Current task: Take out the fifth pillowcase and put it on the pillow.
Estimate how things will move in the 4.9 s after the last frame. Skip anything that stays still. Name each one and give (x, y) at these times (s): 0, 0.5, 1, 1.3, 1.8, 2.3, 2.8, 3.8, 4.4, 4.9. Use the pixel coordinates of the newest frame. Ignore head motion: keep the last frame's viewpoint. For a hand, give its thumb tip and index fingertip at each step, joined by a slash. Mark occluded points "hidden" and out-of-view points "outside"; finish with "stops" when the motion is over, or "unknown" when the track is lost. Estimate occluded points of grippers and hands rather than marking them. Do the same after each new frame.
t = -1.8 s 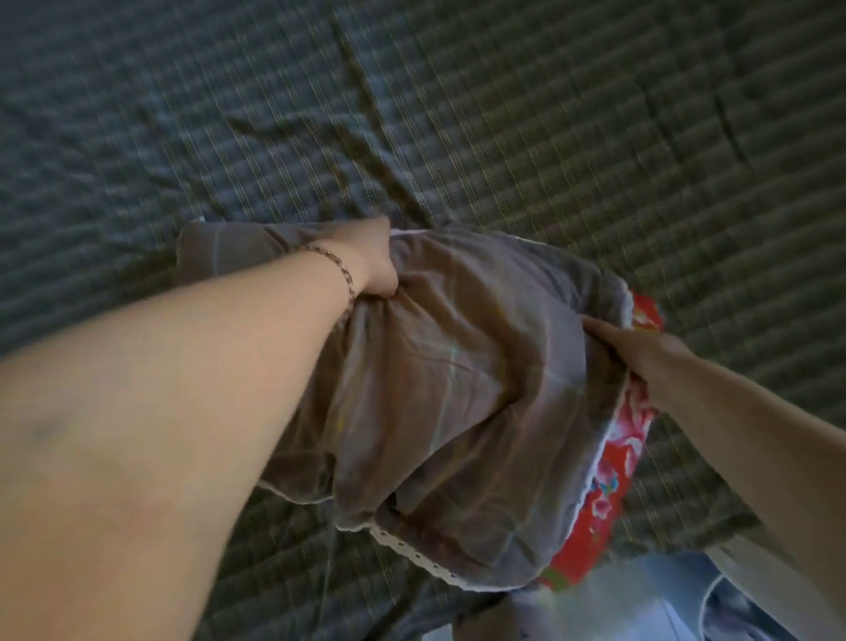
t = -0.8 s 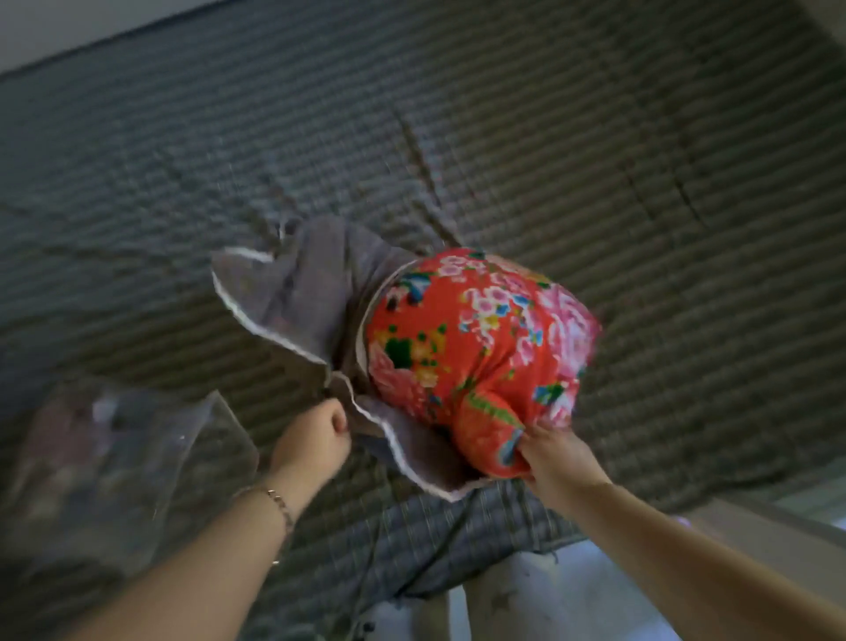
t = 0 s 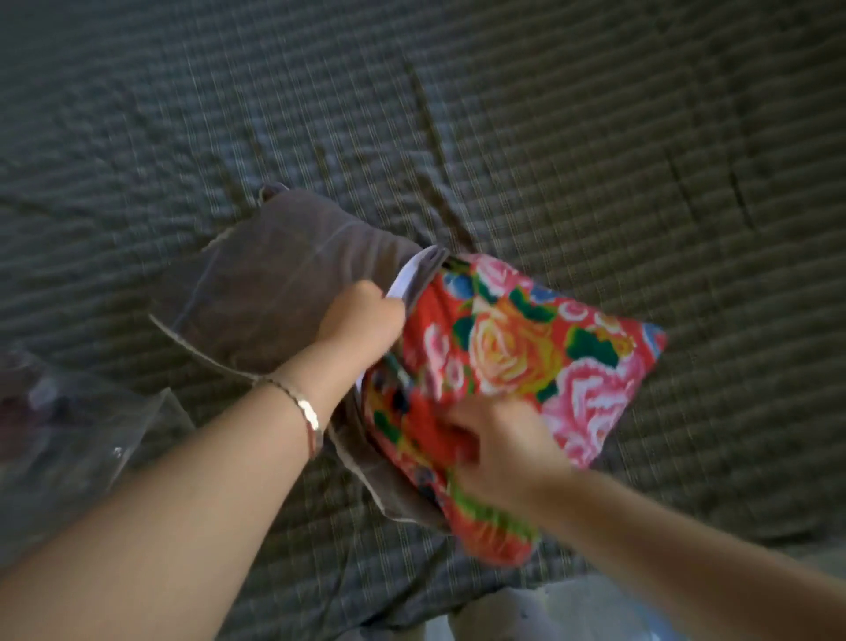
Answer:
gray-brown plaid pillowcase: (304, 284) (320, 288) (334, 306) (348, 340) (379, 360) (374, 356) (362, 348) outside hidden (380, 311)
red floral pillow: (496, 370) (501, 426) (497, 413) (496, 466) (517, 489) (498, 468) (542, 467) outside hidden (463, 484)
left hand: (392, 307)/(393, 311) (461, 337)/(464, 343) (349, 420)/(361, 417) (347, 492)/(344, 468) (402, 540)/(375, 529) (416, 496)/(445, 493) (458, 412)/(449, 375) outside unknown
right hand: (452, 446)/(440, 439) (459, 291)/(450, 264) (495, 261)/(490, 267) (507, 349)/(502, 366) (547, 399)/(559, 361) (424, 584)/(509, 419) (487, 485)/(546, 365) outside unknown

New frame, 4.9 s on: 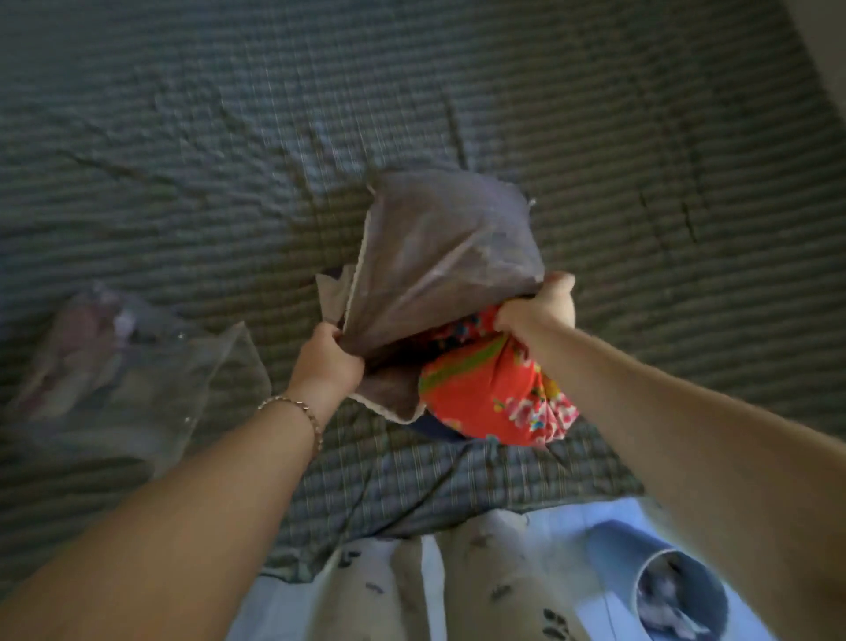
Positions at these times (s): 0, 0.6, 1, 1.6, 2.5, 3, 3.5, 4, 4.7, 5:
gray-brown plaid pillowcase: (443, 258) (458, 277) (454, 275) (447, 195) (457, 271) (449, 276) (446, 288) (446, 294) (464, 287) (472, 287)
red floral pillow: (489, 377) (497, 391) (532, 367) (453, 304) (509, 373) (477, 340) (477, 367) (464, 368) (505, 358) (475, 362)
left hand: (361, 355)/(348, 335) (371, 392)/(364, 392) (387, 435)/(396, 420) (552, 475)/(568, 426) (378, 475)/(372, 467) (391, 409)/(397, 418) (365, 397)/(368, 411) (378, 405)/(356, 417) (477, 409)/(468, 408) (511, 393)/(511, 387)
right hand: (500, 316)/(537, 285) (466, 420)/(556, 384) (563, 338)/(566, 340) (497, 233)/(501, 229) (561, 357)/(558, 356) (425, 371)/(493, 311) (376, 396)/(371, 399) (365, 437)/(350, 447) (526, 446)/(525, 456) (539, 440)/(536, 451)

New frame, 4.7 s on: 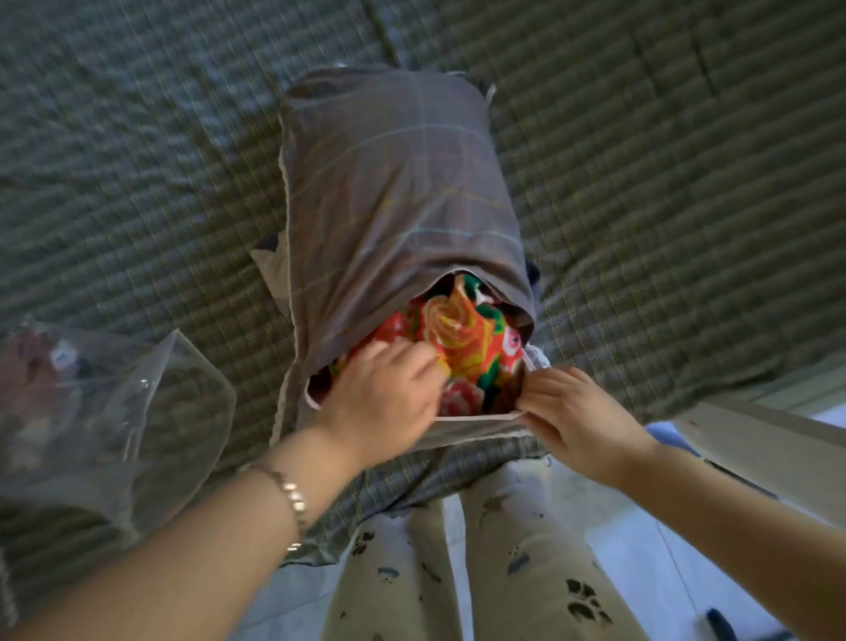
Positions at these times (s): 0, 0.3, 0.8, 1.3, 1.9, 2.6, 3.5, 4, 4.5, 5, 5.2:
gray-brown plaid pillowcase: (403, 231) (408, 230) (419, 245) (404, 254) (399, 256) (385, 265) (402, 262) (402, 270) hidden hidden hidden
red floral pillow: (443, 337) (422, 335) (452, 346) (387, 309) (387, 309) (387, 309) hidden hidden hidden hidden hidden
left hand: (440, 391)/(434, 387) (491, 351)/(491, 342) (544, 391)/(554, 379) (326, 303)/(315, 318) (315, 340)/(322, 335) (297, 325)/(301, 331) (382, 331)/(381, 331) (347, 346)/(333, 357) outside unknown
right hand: (514, 417)/(517, 425) (528, 409)/(528, 420) (557, 387)/(569, 399) (506, 286)/(517, 310) (318, 359)/(317, 342) (304, 339)/(316, 335) (538, 332)/(545, 333) (465, 353)/(491, 353) unknown

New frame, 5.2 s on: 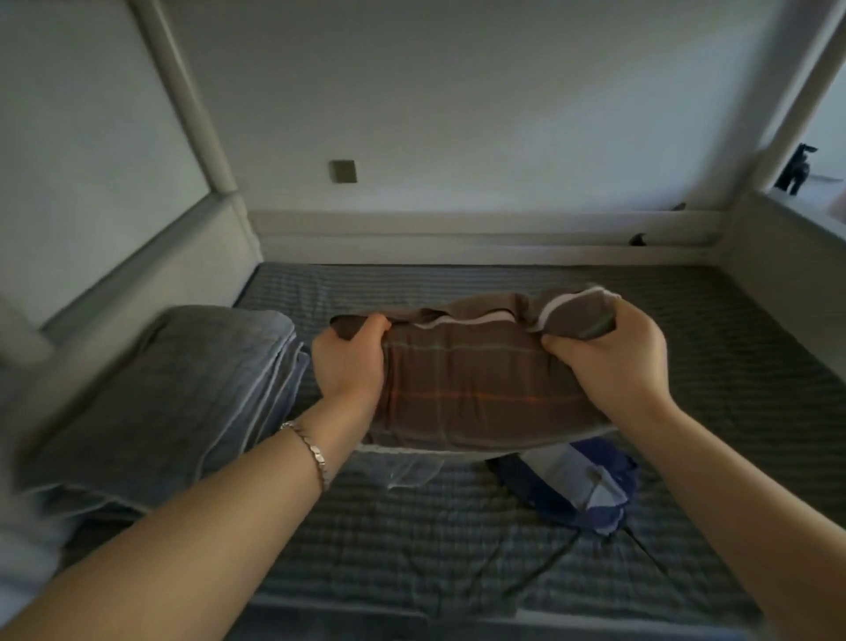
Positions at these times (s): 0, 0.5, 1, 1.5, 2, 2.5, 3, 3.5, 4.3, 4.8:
gray-brown plaid pillowcase: (469, 377) outside outside (42, 355) (133, 356) (121, 353) (143, 354) (152, 353) (162, 381) (212, 363)
left hand: (381, 316)/(383, 325) outside outside (27, 291)/(33, 300) (121, 327)/(111, 340) (89, 344)/(86, 360) (140, 323)/(130, 331) (155, 328)/(151, 308) (77, 361)/(56, 366) (148, 381)/(158, 358)
right hand: (541, 332)/(563, 309) (121, 368)/(117, 349) (4, 362)/(31, 341) (114, 284)/(137, 288) (180, 346)/(215, 359) (157, 352)/(185, 365) (169, 335)/(212, 339) (177, 328)/(204, 314) (164, 381)/(179, 403) (146, 401)/(170, 381)

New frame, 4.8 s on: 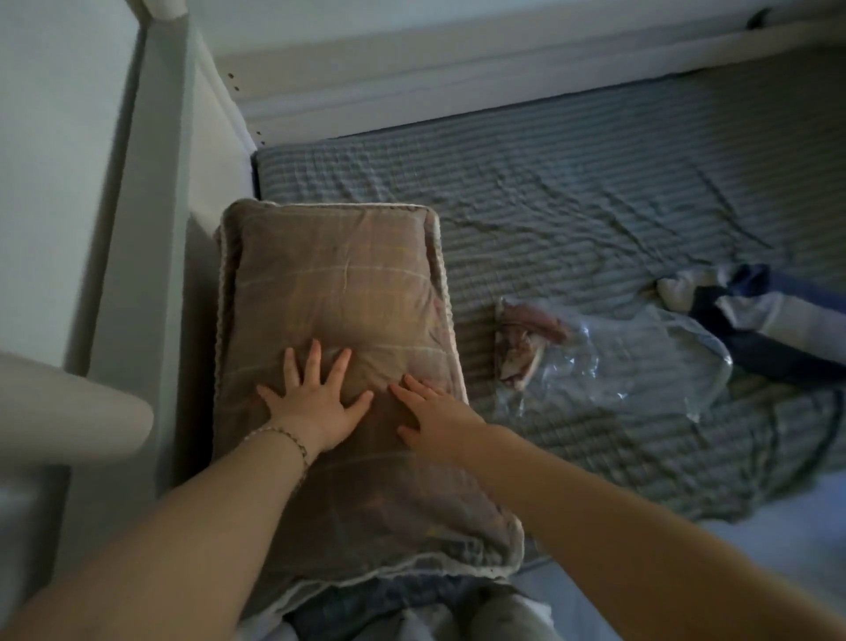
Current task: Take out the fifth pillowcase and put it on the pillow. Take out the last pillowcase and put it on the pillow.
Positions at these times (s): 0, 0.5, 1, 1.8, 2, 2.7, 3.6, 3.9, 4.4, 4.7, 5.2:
clear plastic bag: (608, 359) (608, 359) (608, 359) (627, 312) (614, 332) (738, 363) outside (792, 277) outside stops
rust and cream patterned pillowcase: (529, 344) (529, 344) (529, 344) hidden hidden outside outside outside outside outside outside
left hand: (372, 393)/(345, 349) (634, 406)/(620, 416) (764, 373)/(706, 316) (630, 282)/(610, 276) (608, 312)/(593, 282) (738, 327)/(714, 279) outside (799, 274)/(774, 220) outside outside outside
right hand: (396, 427)/(393, 381) (726, 453)/(714, 454) (793, 406)/(780, 413) (541, 347)/(536, 343) (574, 341)/(570, 343) outside outside outside outside outside outside

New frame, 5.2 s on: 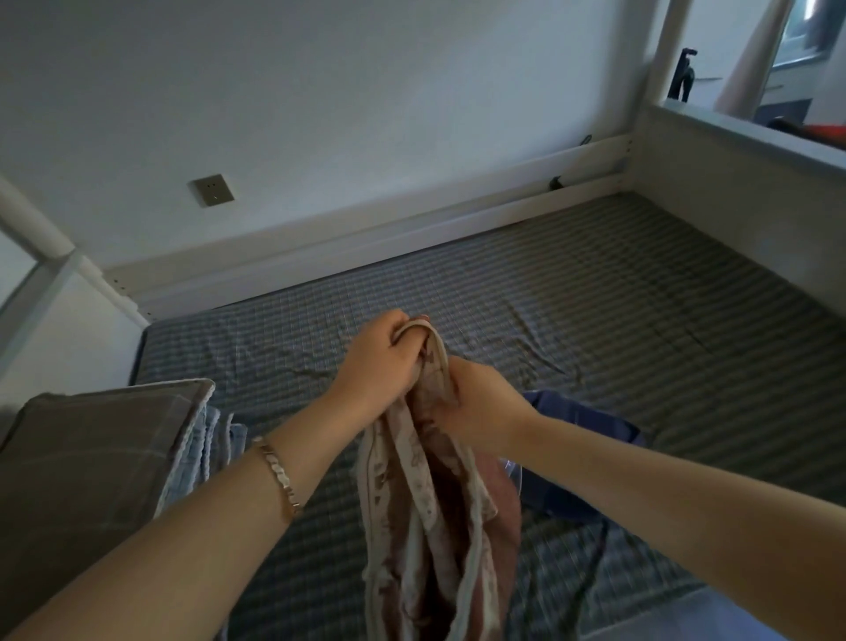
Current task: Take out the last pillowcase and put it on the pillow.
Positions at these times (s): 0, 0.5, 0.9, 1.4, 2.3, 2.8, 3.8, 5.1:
rust and cream patterned pillowcase: (436, 496) (440, 406) (461, 420) (505, 471) (566, 425) (579, 468) (514, 433) (598, 386)
blue and gray striped pillow: (575, 456) (575, 456) (575, 456) (554, 481) (595, 473) (616, 487) (615, 479) (698, 485)
left hand: (424, 316)/(416, 343) (348, 367)/(358, 369) (439, 413)/(456, 398) (514, 397)/(507, 403) (586, 403)/(581, 400) (626, 461)/(621, 466) (503, 396)/(491, 397) (615, 429)/(639, 411)
right hand: (420, 397)/(421, 397) (519, 346)/(508, 325) (548, 351)/(554, 337) (598, 436)/(622, 440) (647, 406)/(647, 398) (599, 443)/(635, 449) (652, 434)/(653, 432) (622, 410)/(621, 396)

